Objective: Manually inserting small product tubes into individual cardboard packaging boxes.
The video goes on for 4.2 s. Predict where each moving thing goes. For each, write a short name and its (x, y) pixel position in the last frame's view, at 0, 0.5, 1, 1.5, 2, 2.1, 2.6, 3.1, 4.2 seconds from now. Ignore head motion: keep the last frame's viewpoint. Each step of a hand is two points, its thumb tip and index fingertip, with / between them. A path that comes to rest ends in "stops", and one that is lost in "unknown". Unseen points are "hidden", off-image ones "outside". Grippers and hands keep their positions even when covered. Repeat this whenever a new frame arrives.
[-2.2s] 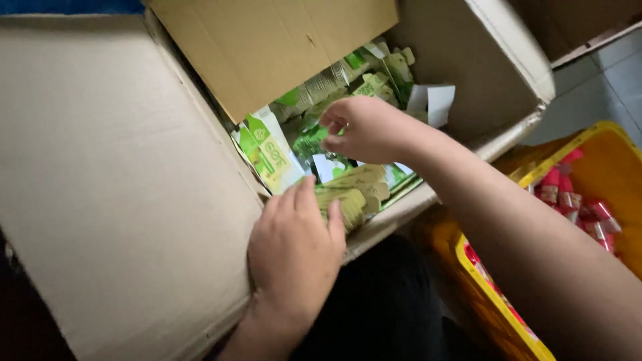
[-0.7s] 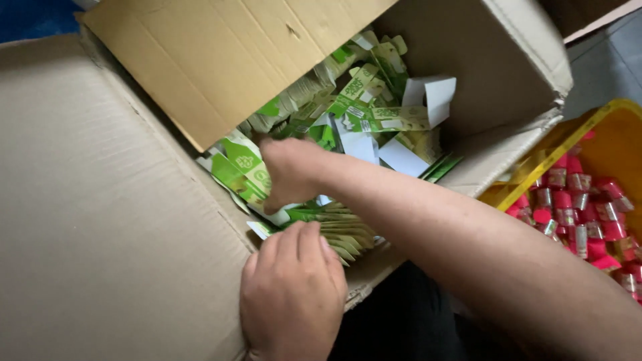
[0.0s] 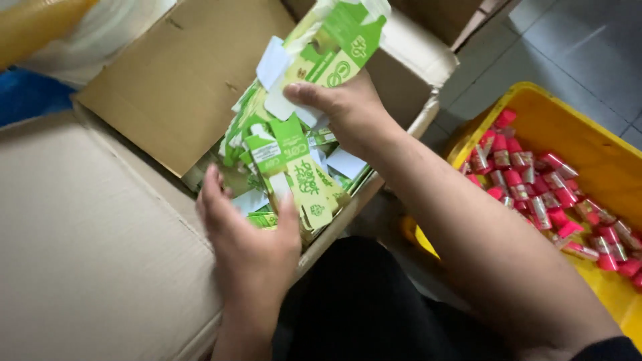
bundle of flat green cartons: (311, 70) (363, 83) (547, 141) outside outside outside outside stops
white paper band: (273, 63) (339, 55) (503, 96) (632, 295) (639, 319) (637, 319) (621, 314) (617, 310) (640, 320)
left hand: (286, 198)/(210, 170) (317, 188)/(240, 159) (297, 185)/(232, 158) outside/(592, 259) outside/(599, 299) outside/(595, 303) (637, 349)/(596, 296) (615, 331)/(582, 284) (600, 334)/(588, 303)
right hand: (293, 96)/(298, 75) (353, 75)/(350, 72) (514, 130)/(506, 113) (629, 313)/(625, 297) outside outside outside/(634, 321) outside outside

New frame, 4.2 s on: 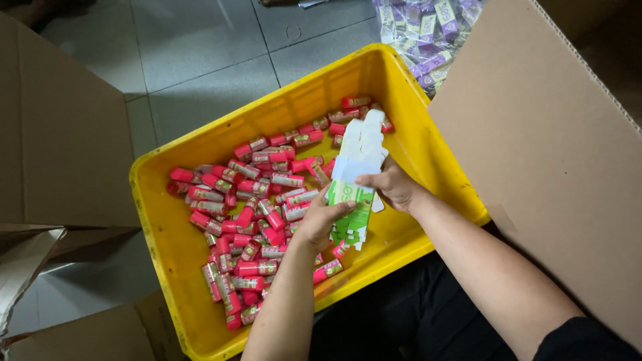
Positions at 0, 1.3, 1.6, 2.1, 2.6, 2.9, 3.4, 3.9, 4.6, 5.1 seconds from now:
bundle of flat green cartons: (356, 180) (365, 185) (363, 188) (368, 186) (364, 187) (367, 192) (364, 204) (349, 202) (375, 193) (381, 172)
white paper band: (355, 169) (369, 159) (370, 164) (375, 154) (372, 158) (386, 140) (391, 141) (399, 122) (396, 125) (410, 131)
left hand: (354, 206)/(341, 182) (355, 220)/(339, 184) (356, 223)/(337, 181) (359, 227)/(341, 182) (357, 226)/(335, 181) (360, 227)/(339, 185) (348, 238)/(340, 194) (340, 230)/(326, 191) (388, 211)/(364, 190) (415, 183)/(377, 186)
right hand: (352, 185)/(354, 157) (390, 140)/(378, 142) (390, 141)/(371, 146) (397, 135)/(382, 145) (395, 136)/(379, 145) (420, 122)/(405, 128) (410, 119)/(406, 116) (434, 100)/(416, 116) (388, 137)/(394, 135) (415, 140)/(420, 129)

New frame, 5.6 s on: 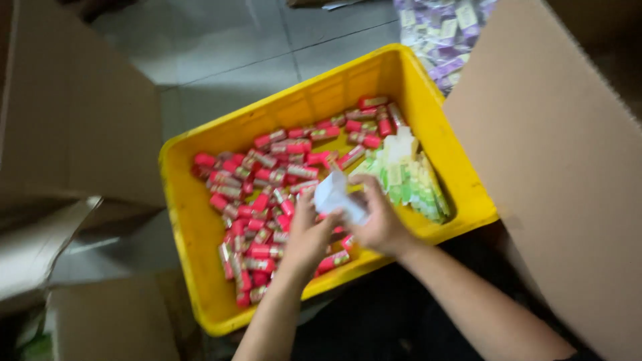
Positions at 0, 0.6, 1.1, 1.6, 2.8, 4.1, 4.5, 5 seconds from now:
white paper band: (338, 197) (155, 300) (168, 319) stops
small green and cream carton: hidden hidden hidden hidden hidden (297, 181) (285, 186) (287, 216)
small green and cream carton: hidden hidden hidden hidden hidden (233, 215) (203, 221) (192, 237)
left hand: (337, 209)/(317, 186) (142, 325)/(124, 326) (204, 289)/(181, 270) (293, 283)/(285, 270) (312, 247)/(304, 235) (247, 229)/(242, 219) (232, 234)/(199, 211) (287, 244)/(283, 208)
right hand: (337, 217)/(351, 177) (158, 351)/(154, 312) (294, 283)/(295, 271) (304, 309)/(316, 285) (432, 184)/(433, 191) (308, 191)/(299, 177) (282, 210)/(283, 194) (279, 215)/(290, 228)

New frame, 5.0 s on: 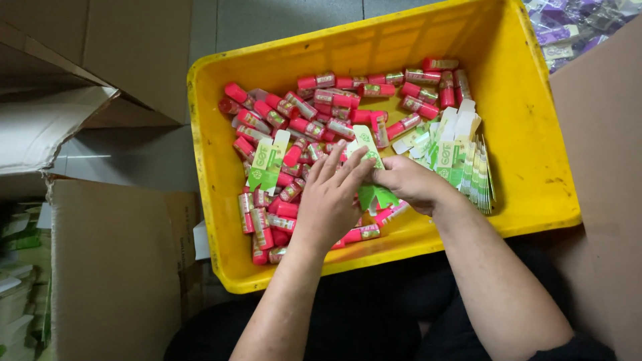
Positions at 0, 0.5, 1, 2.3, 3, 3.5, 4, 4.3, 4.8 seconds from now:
small green and cream carton: (369, 168) (379, 196) (364, 172) (364, 170) (362, 168) stops
left hand: (359, 197)/(374, 158) (366, 200)/(372, 168) (370, 193)/(356, 159) (368, 187)/(372, 176) (365, 183)/(373, 177) (360, 181)/(366, 174) (358, 179)/(347, 163) (359, 178)/(346, 160) (352, 175)/(355, 159)
right hand: (360, 164)/(365, 182) (369, 179)/(365, 194) (362, 187)/(362, 154) (380, 163)/(366, 165) (372, 170)/(374, 164) (375, 171)/(373, 168) (364, 172)/(368, 160) (366, 172)/(365, 169) (367, 170)/(362, 170)

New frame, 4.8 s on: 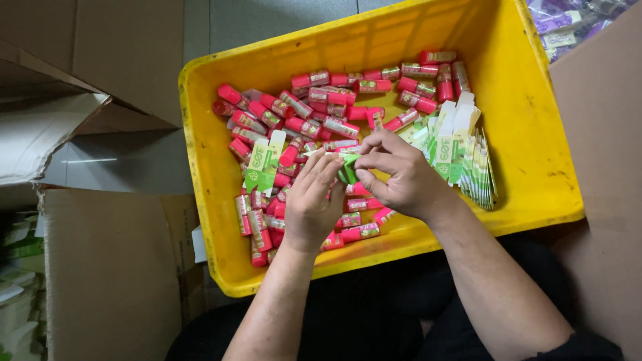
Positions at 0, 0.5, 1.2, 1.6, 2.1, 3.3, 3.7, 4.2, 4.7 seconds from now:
small green and cream carton: (349, 167) (347, 153) (344, 158) (347, 153) (355, 157) (334, 166) (321, 154) stops
small green and cream carton: (263, 164) (263, 164) (263, 164) (263, 164) (263, 164) (269, 157) (306, 184) (325, 198) (328, 190)
left hand: (344, 172)/(345, 156) (359, 185)/(349, 147) (340, 180)/(342, 149) (344, 177)/(345, 147) (355, 196)/(349, 157) (273, 178)/(251, 159) (305, 213)/(303, 205) (329, 212)/(326, 197) (347, 214)/(338, 169)
right hand: (358, 167)/(353, 167) (350, 176)/(348, 134) (353, 185)/(346, 144) (351, 179)/(347, 141) (359, 189)/(347, 139) (339, 213)/(330, 192) (334, 201)/(312, 164) (321, 216)/(317, 173) (326, 215)/(328, 179)

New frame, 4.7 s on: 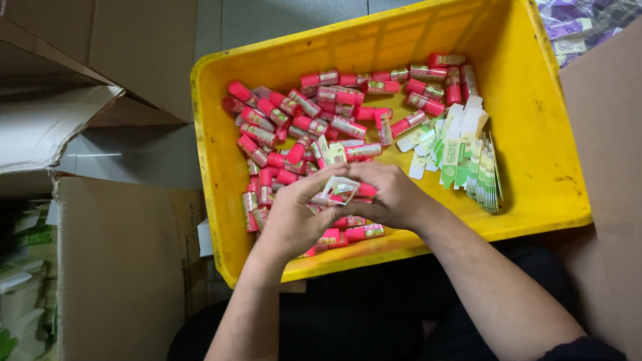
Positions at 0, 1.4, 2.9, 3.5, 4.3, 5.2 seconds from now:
small green and cream carton: (339, 191) (354, 180) (347, 185) (349, 182) (348, 183) (311, 160)
left hand: (357, 214)/(348, 170) (366, 195)/(360, 178) (361, 200)/(343, 172) (353, 198)/(343, 166) (348, 209)/(361, 163) (323, 185)/(323, 164)
right hand: (335, 215)/(338, 180) (357, 188)/(357, 177) (357, 185)/(355, 182) (360, 183)/(351, 172) (361, 216)/(355, 177) (344, 195)/(339, 176)

